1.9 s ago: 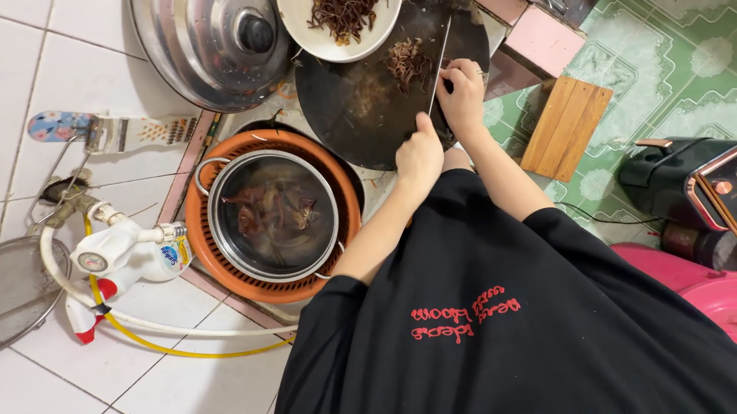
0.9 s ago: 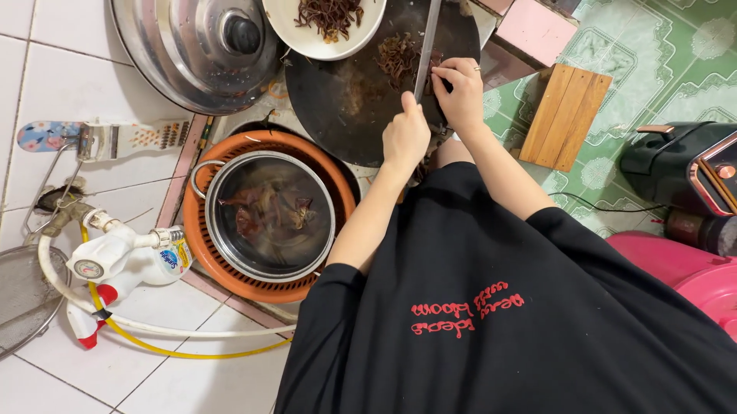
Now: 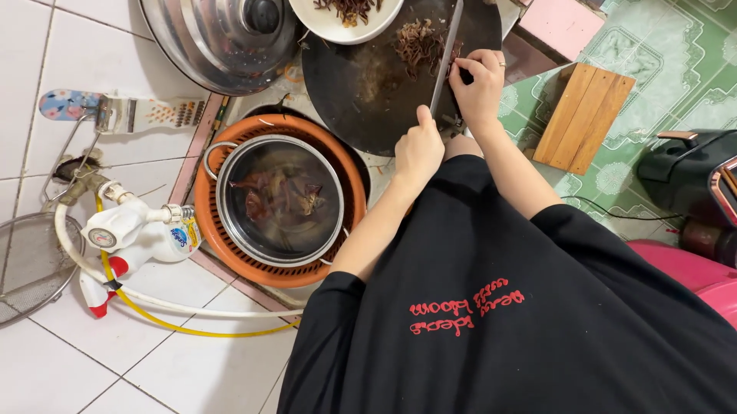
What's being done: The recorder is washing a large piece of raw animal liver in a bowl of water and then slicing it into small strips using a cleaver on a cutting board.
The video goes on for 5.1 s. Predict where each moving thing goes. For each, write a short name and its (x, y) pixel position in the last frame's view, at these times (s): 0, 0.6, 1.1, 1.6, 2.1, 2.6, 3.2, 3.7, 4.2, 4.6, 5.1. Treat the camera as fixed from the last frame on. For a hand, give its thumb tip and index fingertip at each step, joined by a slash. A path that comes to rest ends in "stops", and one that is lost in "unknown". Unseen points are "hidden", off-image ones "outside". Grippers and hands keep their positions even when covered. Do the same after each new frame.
steel cleaver with wooden handle: (443, 67) (447, 54) (452, 69) (449, 71) (451, 62) (453, 58) (461, 57) (456, 68) (458, 65) (456, 51) (467, 61)
left hand: (434, 123)/(424, 119) (439, 104)/(427, 102) (434, 134)/(427, 121) (432, 130)/(423, 124) (439, 110)/(428, 106) (440, 106)/(429, 102) (439, 113)/(433, 103) (439, 135)/(431, 121) (437, 131)/(430, 117) (444, 96)/(435, 88) (448, 127)/(440, 113)
right hand: (455, 67)/(458, 63) (458, 71)/(461, 66) (455, 69)/(460, 70) (458, 72)/(461, 69) (458, 73)/(461, 67) (457, 77)/(458, 69) (458, 75)/(461, 69) (461, 76)/(465, 73) stops

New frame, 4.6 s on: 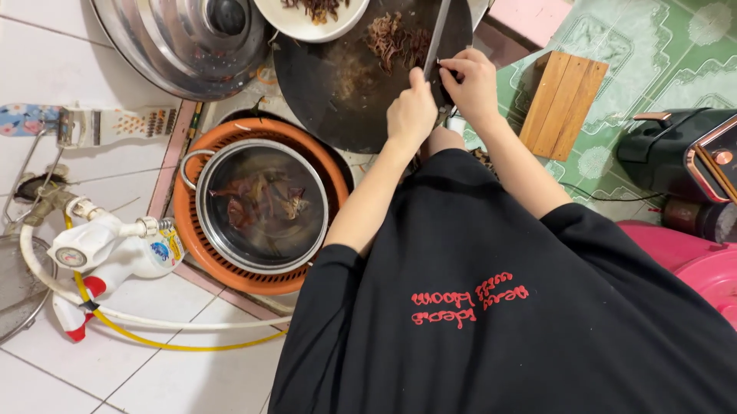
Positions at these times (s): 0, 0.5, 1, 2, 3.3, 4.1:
steel cleaver with wooden handle: (435, 41) (448, 52) (412, 57) (393, 95) (389, 69) (407, 94)
pile of thin brown sliced strips: (396, 40) (396, 40) (396, 40) (396, 40) (423, 48) (418, 47)
left hand: (426, 87)/(417, 80) (432, 119)/(423, 105) (396, 124)/(383, 109) (374, 148)/(372, 129) (372, 135)/(371, 114) (401, 128)/(395, 109)
right hand: (443, 69)/(442, 61) (444, 70)/(446, 64) (462, 54)/(458, 42) (412, 100)/(398, 92) (456, 10)/outside (405, 37)/(419, 5)

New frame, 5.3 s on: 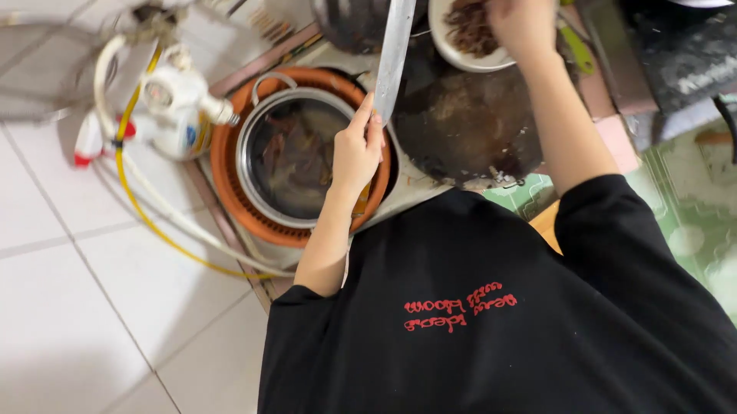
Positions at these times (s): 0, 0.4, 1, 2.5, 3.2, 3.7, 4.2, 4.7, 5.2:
steel cleaver with wooden handle: (393, 60) (212, 168) (219, 190) (223, 177) (219, 183) (217, 181) (228, 173) (310, 119) (460, 82)
large reddish-brown liver piece: (282, 147) (282, 147) (288, 126) (260, 120) (231, 126) (224, 112) (241, 104) (409, 85) (568, 84)
left hand: (375, 118)/(371, 91) (248, 219)/(228, 200) (250, 234)/(234, 219) (248, 217)/(237, 203) (246, 224)/(235, 210) (244, 222)/(233, 208) (251, 217)/(241, 202) (310, 179)/(305, 157) (428, 146)/(428, 121)
right hand: (500, 11)/(499, 3) (325, 88)/(318, 71) (310, 144)/(322, 127) (257, 105)/(247, 100) (228, 105)/(212, 106) (218, 93)/(206, 90) (242, 85)/(230, 83) (428, 57)/(418, 54) (616, 77)/(612, 74)

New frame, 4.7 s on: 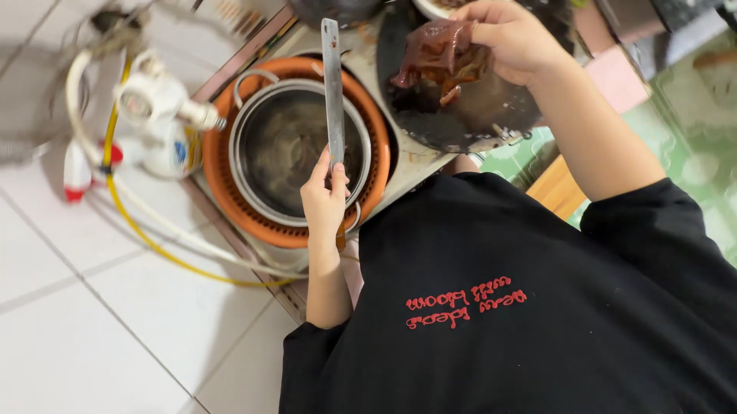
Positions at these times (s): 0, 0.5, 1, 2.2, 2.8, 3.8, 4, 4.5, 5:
steel cleaver with wooden handle: (334, 101) (497, 48) (548, 47) (582, 83) (557, 100) (561, 102) (578, 106) (425, 71) (304, 89)
large reddish-brown liver piece: (441, 58) (570, 51) (570, 60) (590, 51) stops
small brown liver offcut: hidden hidden hidden hidden hidden (571, 119) (570, 122) (553, 93) (345, 58)
left hand: (339, 166)/(330, 144) (457, 119)/(455, 95) (492, 106)/(495, 84) (505, 129)/(539, 96) (498, 135)/(498, 125) (494, 124)/(509, 108) (510, 128)/(517, 120) (395, 121)/(387, 120) (317, 141)/(310, 142)
right hand: (462, 27)/(451, 24) (607, 43)/(601, 41) (575, 62)/(586, 29) (580, 90)/(592, 88) (583, 94)/(590, 94) (581, 118)/(587, 105) (576, 122)/(582, 110) (551, 85)/(548, 70) (358, 60)/(356, 47)

